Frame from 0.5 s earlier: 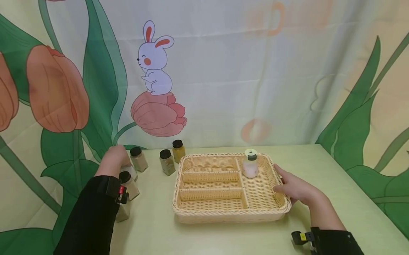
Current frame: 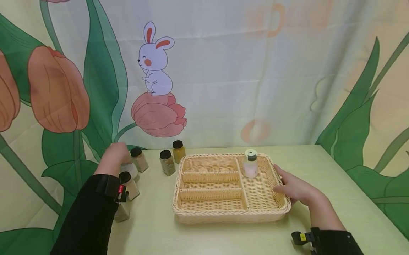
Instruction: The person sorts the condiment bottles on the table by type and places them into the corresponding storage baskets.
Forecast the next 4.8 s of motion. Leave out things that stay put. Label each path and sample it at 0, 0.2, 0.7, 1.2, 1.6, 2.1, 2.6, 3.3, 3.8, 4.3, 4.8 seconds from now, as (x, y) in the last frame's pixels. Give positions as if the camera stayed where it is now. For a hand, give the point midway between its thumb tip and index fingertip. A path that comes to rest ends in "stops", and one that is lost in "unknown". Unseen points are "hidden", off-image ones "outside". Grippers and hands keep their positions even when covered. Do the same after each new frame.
white shaker bottle with gray lid: (128, 169) (128, 166) (129, 162) (130, 161) (134, 160) (139, 159) (147, 157) (156, 155) (164, 155) (173, 154) (182, 153)
left hand: (131, 159) (131, 157) (132, 152) (134, 151) (139, 150) (145, 148) (154, 145) (163, 145) (169, 144) (179, 143) (188, 142)

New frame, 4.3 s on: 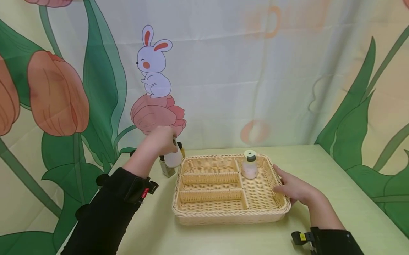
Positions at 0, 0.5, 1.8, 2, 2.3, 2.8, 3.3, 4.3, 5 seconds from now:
white shaker bottle with gray lid: (172, 155) (181, 154) (208, 158) (212, 159) (217, 160) (227, 162) (238, 164) (251, 173) (254, 178)
left hand: (178, 144) (187, 143) (213, 147) (217, 147) (222, 148) (231, 150) (242, 152) (254, 160) (257, 165)

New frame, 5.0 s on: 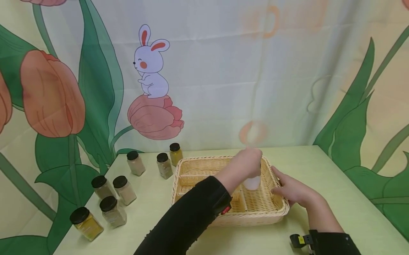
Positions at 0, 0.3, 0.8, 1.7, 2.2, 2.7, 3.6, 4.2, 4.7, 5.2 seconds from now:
left hand: (255, 166) (256, 170) (255, 171) (256, 171) (259, 165) (256, 158) (230, 149) (207, 140) (192, 142) (172, 149)

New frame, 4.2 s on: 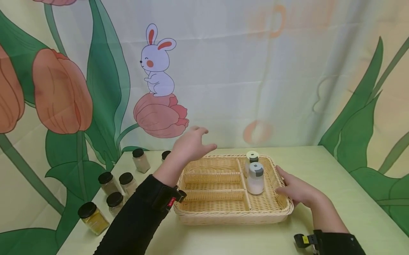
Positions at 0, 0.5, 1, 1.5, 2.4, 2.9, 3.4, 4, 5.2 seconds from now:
beige spice jar with black lid: (128, 184) (128, 184) (128, 184) (128, 184) (128, 184) (128, 184) (136, 185) (138, 184) (149, 182)
left hand: (212, 138) (197, 140) (177, 147) (160, 153) (139, 167) (137, 170) (135, 172) (142, 173) (157, 172)

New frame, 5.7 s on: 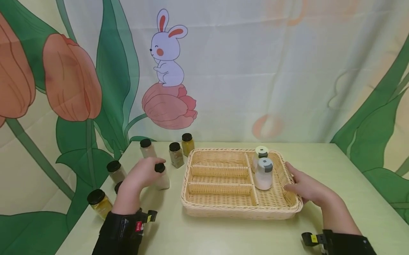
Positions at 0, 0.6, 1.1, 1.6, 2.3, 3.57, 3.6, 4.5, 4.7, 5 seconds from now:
beige spice jar with black lid: (162, 176) (163, 173) (170, 163) (178, 151) (189, 140) (208, 141) (208, 141) (212, 140) (213, 143) (216, 141)
left hand: (165, 165) (165, 161) (169, 156) (180, 142) (190, 130) (210, 134) (210, 134) (214, 135) (217, 137) (219, 133)

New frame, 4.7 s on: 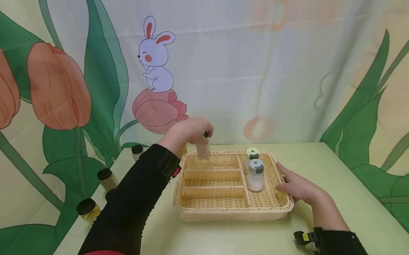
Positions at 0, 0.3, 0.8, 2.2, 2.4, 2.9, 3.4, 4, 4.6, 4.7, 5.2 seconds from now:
beige spice jar with black lid: (203, 146) (206, 145) (209, 147) (221, 152) (221, 153) (224, 158) (225, 161) (228, 163) stops
left hand: (207, 140) (209, 136) (211, 139) (221, 136) (222, 136) (225, 141) (226, 144) (227, 148) (226, 158) (226, 158) (231, 150)

